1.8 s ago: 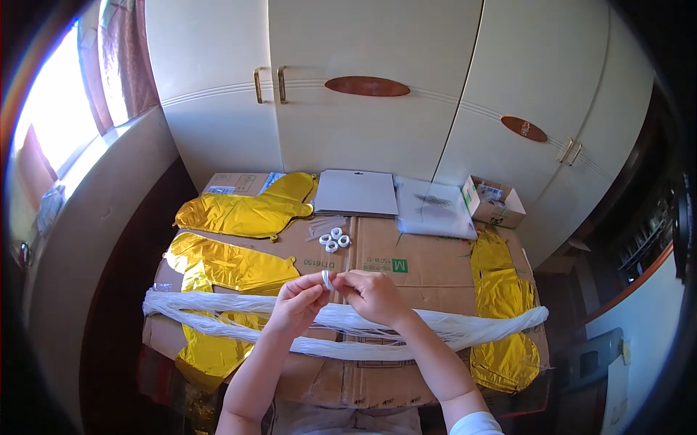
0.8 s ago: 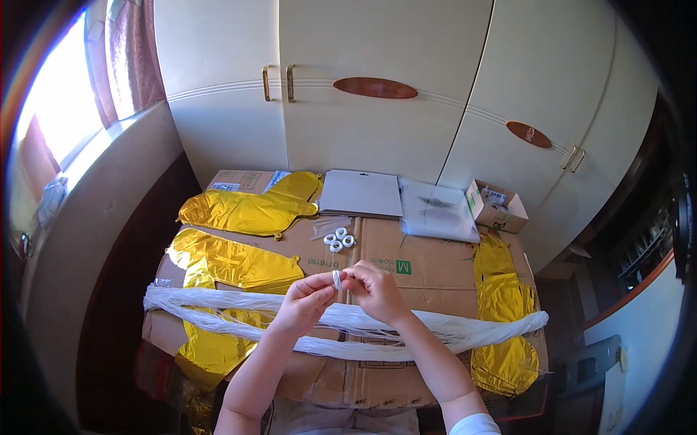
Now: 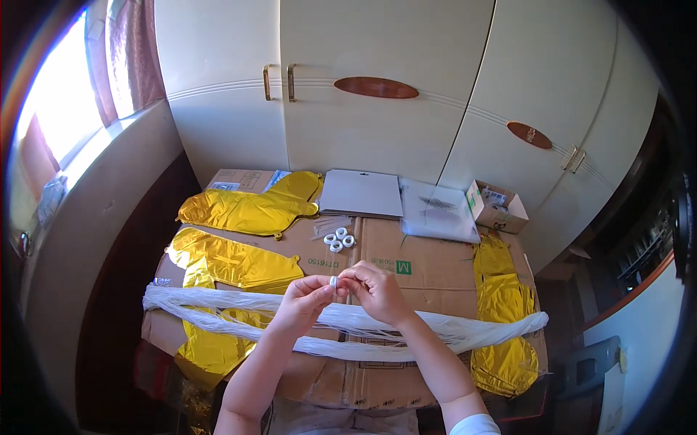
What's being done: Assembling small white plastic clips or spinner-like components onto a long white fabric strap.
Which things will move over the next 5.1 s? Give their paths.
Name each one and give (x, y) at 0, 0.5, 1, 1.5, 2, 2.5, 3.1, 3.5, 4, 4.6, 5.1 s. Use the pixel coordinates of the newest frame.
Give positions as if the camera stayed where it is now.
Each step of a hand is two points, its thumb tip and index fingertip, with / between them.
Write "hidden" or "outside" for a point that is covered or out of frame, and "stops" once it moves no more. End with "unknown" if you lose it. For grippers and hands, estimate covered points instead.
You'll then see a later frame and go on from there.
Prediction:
small white string coil: (333, 283) (332, 271) (329, 267) (335, 270) (339, 296) (341, 303) (340, 292) (356, 227) (352, 235) stops
left hand: (329, 289)/(339, 284) (329, 283)/(337, 265) (326, 288)/(330, 258) (334, 289)/(340, 263) (339, 303)/(344, 297) (340, 308)/(334, 301) (336, 295)/(324, 284) (319, 268)/(309, 266) (323, 270)/(316, 269) (332, 281)/(331, 277) (337, 308)/(338, 303)
right hand: (342, 281)/(344, 278) (340, 285)/(334, 278) (342, 288)/(350, 279) (345, 282)/(351, 274) (350, 304)/(340, 290) (346, 301)/(340, 290) (349, 290)/(346, 287) (361, 226)/(361, 225) (359, 236)/(356, 234) (361, 308)/(359, 303) (358, 323)/(358, 319)

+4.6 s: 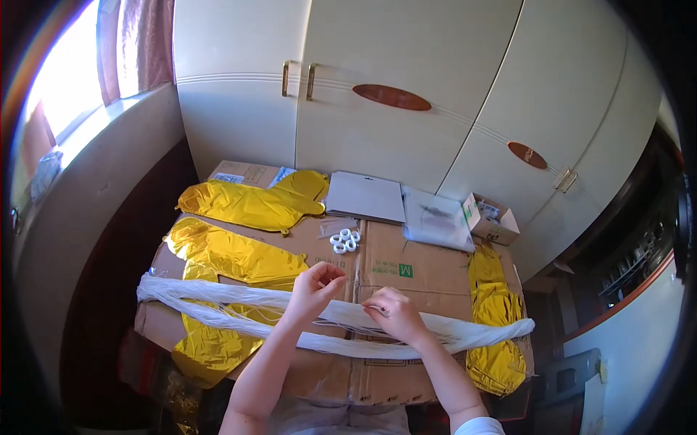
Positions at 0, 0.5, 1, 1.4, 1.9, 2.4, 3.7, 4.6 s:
small white string coil: hidden hidden hidden (370, 309) (389, 293) (369, 305) hidden hidden
left hand: (342, 280)/(342, 276) (345, 307)/(346, 302) (352, 315)/(352, 309) (362, 314)/(360, 310) (371, 313)/(368, 311) (372, 311)/(379, 310) (347, 291)/(338, 301) (361, 305)/(346, 312)
right hand: (368, 308)/(366, 303) (364, 321)/(365, 318) (370, 315)/(373, 313) (381, 307)/(383, 307) (420, 289)/(412, 290) (378, 310)/(368, 313) (385, 313)/(389, 312) (381, 318)/(380, 317)

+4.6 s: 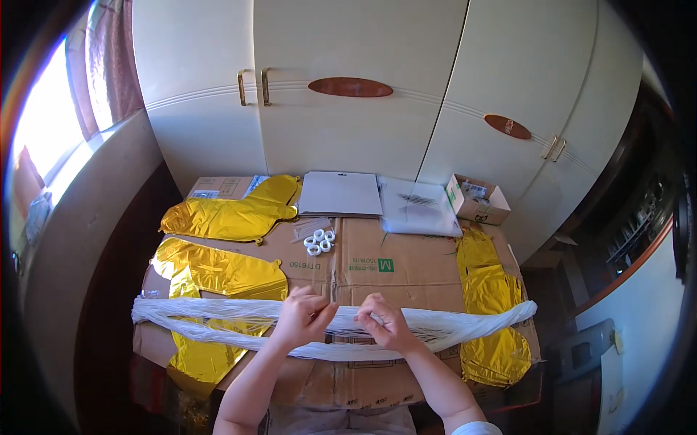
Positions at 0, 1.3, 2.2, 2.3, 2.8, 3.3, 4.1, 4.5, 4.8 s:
small white string coil: hidden (332, 318) (337, 315) (337, 295) (338, 305) (346, 308) (350, 318) (343, 298) (344, 317)
left hand: (334, 307)/(320, 317) (332, 314)/(327, 331) (330, 323)/(343, 318) (335, 313)/(347, 306) (332, 312)/(344, 311) (340, 311)/(351, 310) (341, 319)/(350, 318) (336, 305)/(344, 300) (337, 319)/(346, 320)
right hand: (357, 320)/(356, 318) (357, 314)/(358, 315) (354, 314)/(353, 314) (348, 320)/(347, 317) (343, 324)/(343, 321) (344, 327)/(346, 321) (356, 318)/(357, 314) (348, 326)/(348, 323) (353, 315)/(351, 315)

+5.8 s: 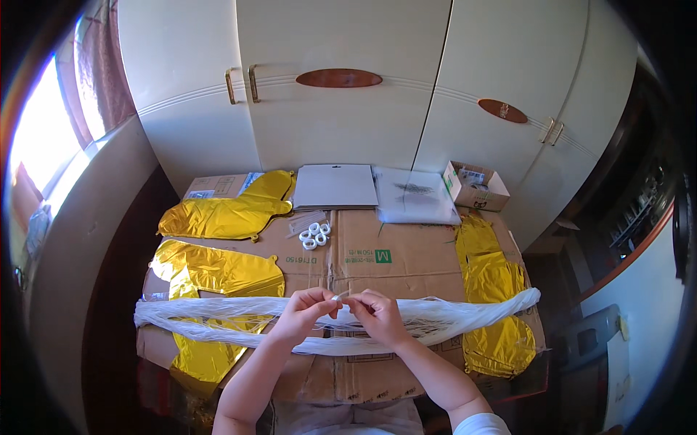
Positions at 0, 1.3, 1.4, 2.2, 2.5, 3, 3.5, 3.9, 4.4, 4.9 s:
small white string coil: (337, 298) (337, 299) (337, 301) (332, 308) (338, 310) (346, 307) (341, 298) (348, 308) (343, 307) (344, 236)
left hand: (333, 301)/(338, 305) (334, 303)/(340, 306) (332, 301)/(338, 304) (329, 301)/(330, 309) (332, 303)/(331, 312) (338, 312)/(350, 306) (335, 303)/(347, 297) (345, 312)/(351, 314) (340, 309)/(331, 305) (314, 272)/(306, 271)
right hand: (351, 303)/(348, 301) (350, 312)/(342, 298) (346, 318)/(341, 295) (347, 315)/(353, 299) (347, 316)/(346, 306) (350, 304)/(348, 307) (357, 319)/(350, 314) (354, 307)/(347, 297) (350, 307)/(344, 299) (347, 231)/(345, 232)

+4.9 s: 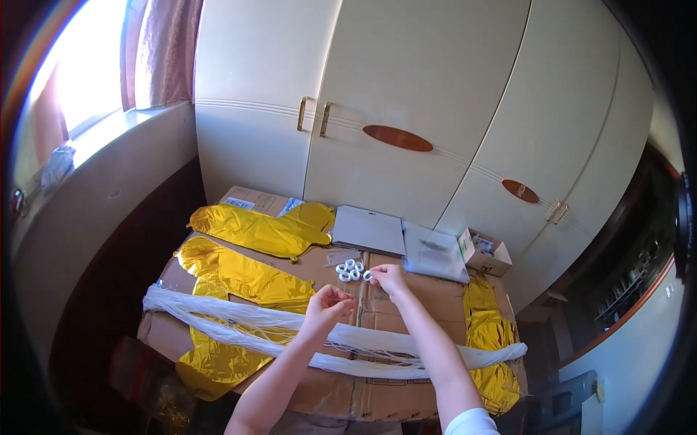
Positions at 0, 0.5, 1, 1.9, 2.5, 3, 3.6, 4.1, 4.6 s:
small white string coil: hidden hidden hidden hidden (370, 317) (401, 303) (392, 296) (377, 249) (385, 288)
left hand: (351, 300)/(343, 298) (349, 302)/(344, 301) (349, 303)/(344, 300) (360, 325)/(357, 323) (364, 325)/(362, 319) (392, 315)/(391, 310) (393, 288)/(389, 284) (358, 249)/(373, 239) (377, 277)/(386, 292)
right hand: (371, 272)/(369, 272) (361, 271)/(364, 272) (359, 269)/(362, 268) (364, 342)/(365, 336) (380, 313)/(376, 300) (415, 290)/(414, 281) (395, 309)/(377, 299) (416, 303)/(406, 308) (420, 294)/(417, 294)

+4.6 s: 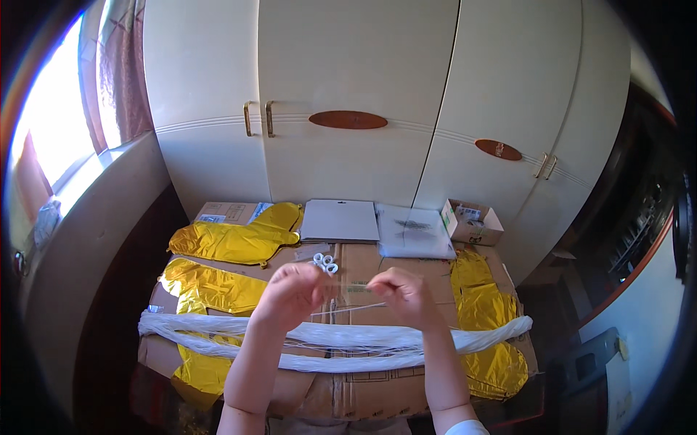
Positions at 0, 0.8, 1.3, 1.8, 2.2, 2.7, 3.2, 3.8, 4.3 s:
small white string coil: (327, 285) hidden hidden (317, 259) (310, 254) (339, 251) (356, 304) (358, 274) (361, 298)
left hand: (306, 276)/(319, 290) (340, 281)/(328, 306) (327, 279)/(330, 297) (304, 262)/(317, 262) (309, 265)/(318, 262) (334, 267)/(344, 252) (348, 299)/(358, 298) (349, 283)/(355, 280) (352, 298)/(360, 299)
right hand: (375, 285)/(375, 285) (367, 295)/(370, 297) (357, 299)/(364, 299) (355, 302)/(358, 302) (363, 295)/(365, 294) (358, 308)/(356, 303) (377, 292)/(376, 291) (368, 301)/(366, 300) (371, 290)/(370, 287)

